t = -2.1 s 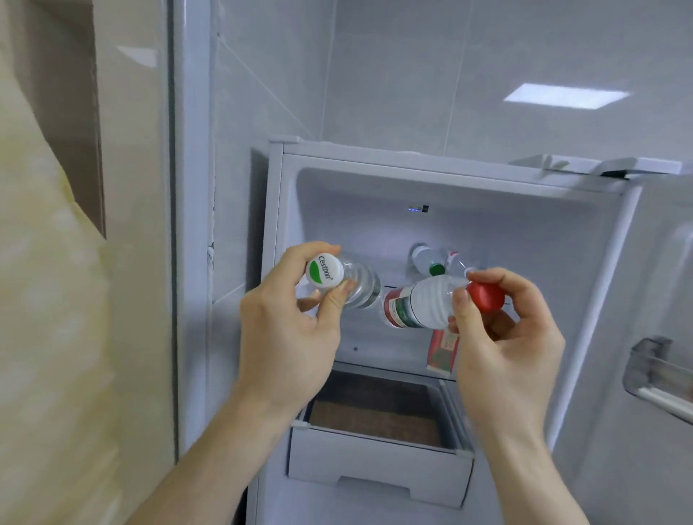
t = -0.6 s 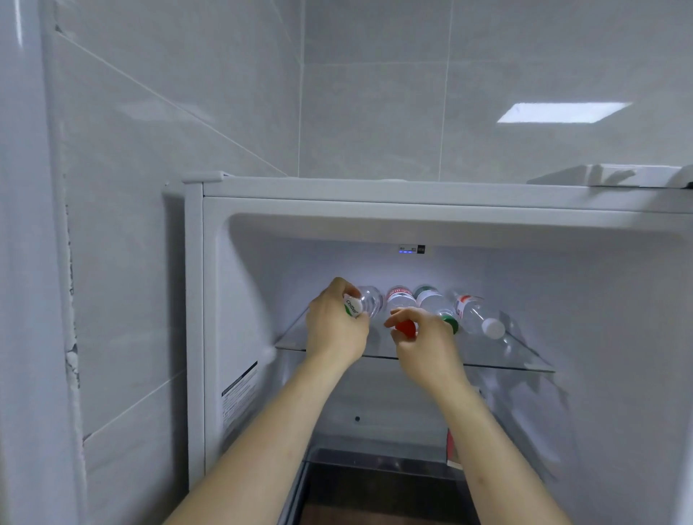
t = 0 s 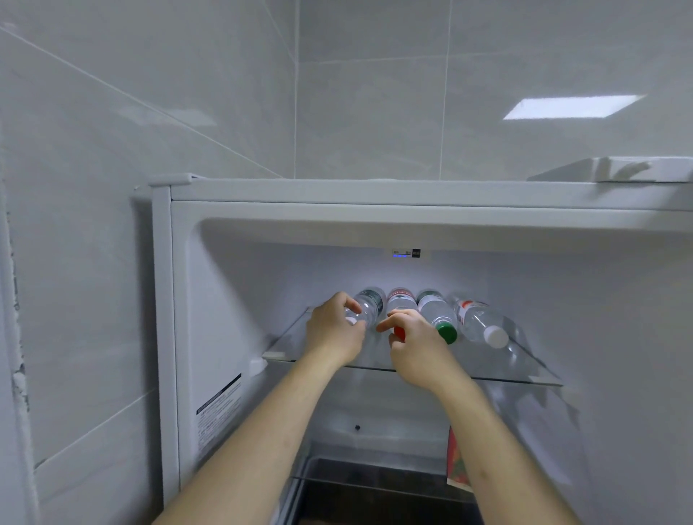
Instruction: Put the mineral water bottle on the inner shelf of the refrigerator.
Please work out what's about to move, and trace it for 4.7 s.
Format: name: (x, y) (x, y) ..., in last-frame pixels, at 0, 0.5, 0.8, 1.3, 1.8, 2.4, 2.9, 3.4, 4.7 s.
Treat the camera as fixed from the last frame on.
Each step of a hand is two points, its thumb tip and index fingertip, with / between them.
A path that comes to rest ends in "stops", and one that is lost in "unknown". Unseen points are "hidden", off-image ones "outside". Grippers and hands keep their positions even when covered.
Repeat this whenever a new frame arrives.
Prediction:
left hand: (360, 317)/(357, 310) (346, 326)/(358, 320) (337, 375)/(355, 353) outside unknown
right hand: (396, 333)/(376, 328) (398, 344)/(384, 329) (404, 398)/(393, 373) outside unknown

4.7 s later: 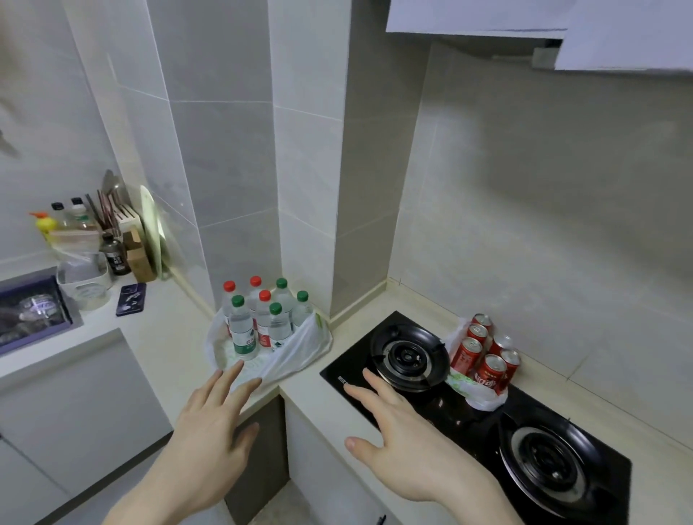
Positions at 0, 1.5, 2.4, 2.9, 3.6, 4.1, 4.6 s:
green-capped water bottle: (241, 327) (239, 318) (234, 315) (232, 297) (352, 443) outside hidden
green-capped water bottle: (279, 328) (273, 321) (265, 316) (268, 312) outside outside hidden
left hand: (258, 417)/(260, 370) (231, 307)/(248, 287) (229, 303)/(237, 290) (225, 275)/(235, 271) (339, 426)/(367, 410) outside unknown
right hand: (348, 434)/(344, 375) (259, 309)/(277, 296) (261, 297)/(267, 297) (268, 294)/(274, 285) outside unknown

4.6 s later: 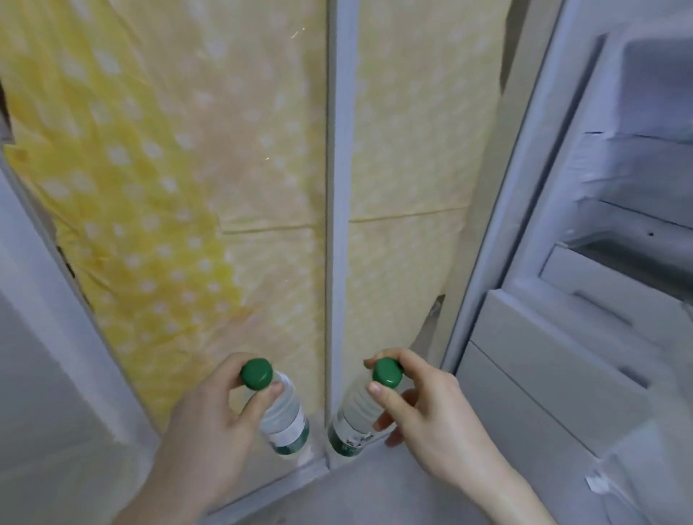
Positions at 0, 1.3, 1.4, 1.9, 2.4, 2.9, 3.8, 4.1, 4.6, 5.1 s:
green-capped water bottle: (278, 411) (544, 171) (562, 160) (623, 110) (647, 104) (672, 116) (685, 118) (685, 117) (686, 118) (679, 117)
green-capped water bottle: (362, 411) (599, 189) (604, 175) (655, 134) outside outside outside outside outside outside
left hand: (280, 386)/(271, 375) (534, 146)/(535, 140) (549, 134)/(548, 129) (609, 99)/(611, 86) (651, 98)/(653, 83) (665, 119)/(666, 109) (672, 117)/(667, 117) (672, 115)/(668, 115) (666, 118)/(669, 116) (662, 120)/(668, 115)
right hand: (373, 382)/(371, 372) (617, 183)/(621, 171) (622, 170)/(627, 158) (677, 128)/(684, 115) outside outside outside outside outside outside

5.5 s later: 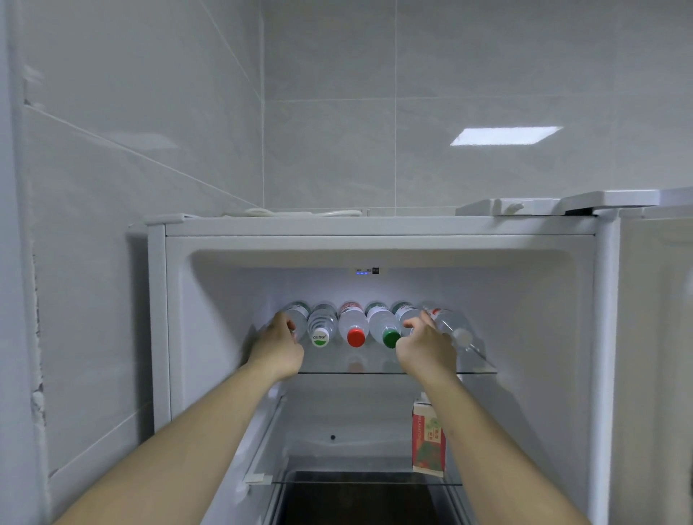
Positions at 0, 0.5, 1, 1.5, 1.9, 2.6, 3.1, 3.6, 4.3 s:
left hand: (288, 338)/(289, 331) (285, 363)/(294, 338) outside unknown
right hand: (411, 343)/(405, 325) (414, 353)/(396, 330) outside unknown

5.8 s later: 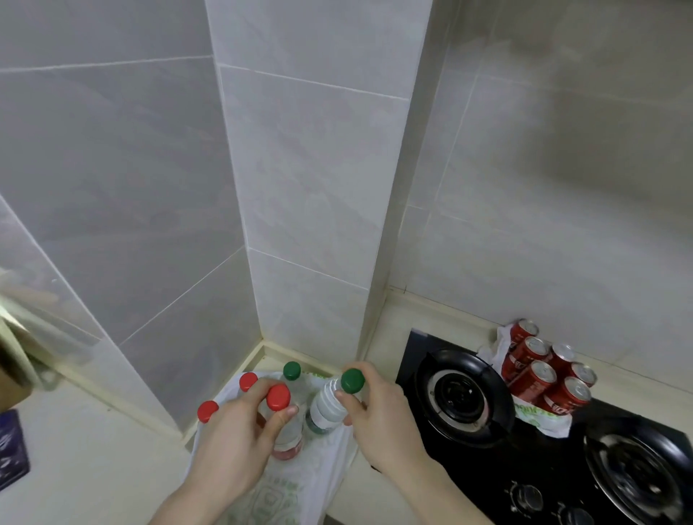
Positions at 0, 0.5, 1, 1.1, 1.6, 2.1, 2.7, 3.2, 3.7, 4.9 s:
red-capped water bottle: (283, 422) (393, 442) outside outside hidden hidden hidden hidden hidden hidden
green-capped water bottle: (332, 404) (506, 484) outside outside hidden hidden hidden hidden hidden hidden
left hand: (296, 409)/(287, 400) (429, 442)/(423, 414) outside outside unknown
right hand: (337, 389)/(342, 381) (520, 477)/(530, 450) outside outside unknown

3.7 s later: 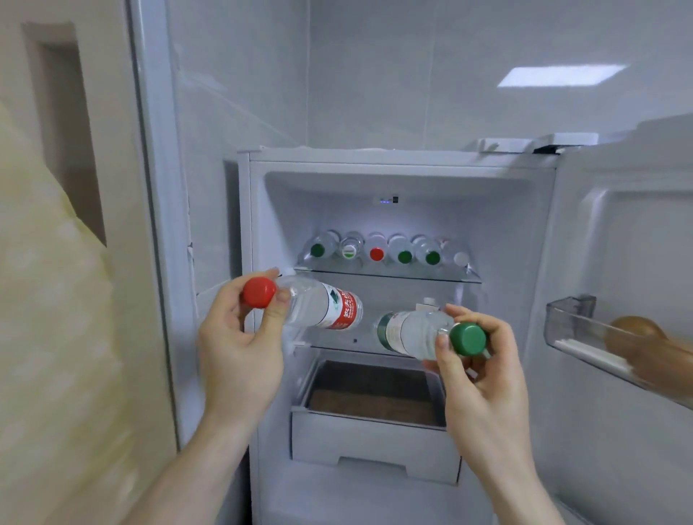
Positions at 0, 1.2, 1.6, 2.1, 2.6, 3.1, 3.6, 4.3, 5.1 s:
red-capped water bottle: (310, 303) (331, 224) (337, 223) (337, 223) (338, 222) (338, 221) (335, 225) (335, 225) hidden
green-capped water bottle: (423, 334) (394, 229) (388, 227) (385, 224) (386, 223) (386, 223) (386, 225) (386, 225) hidden
left hand: (281, 290)/(273, 278) (335, 229)/(328, 214) (346, 229)/(334, 218) (338, 229)/(334, 223) (332, 231)/(334, 223) (331, 227)/(335, 223) (345, 251)/(331, 227) (261, 416)/(278, 384) unknown
right hand: (443, 340)/(454, 323) (399, 239)/(408, 228) (389, 237)/(394, 226) (386, 236)/(387, 221) (387, 235)/(395, 221) (387, 235)/(396, 219) (384, 258)/(393, 233) (330, 383)/(323, 351) unknown

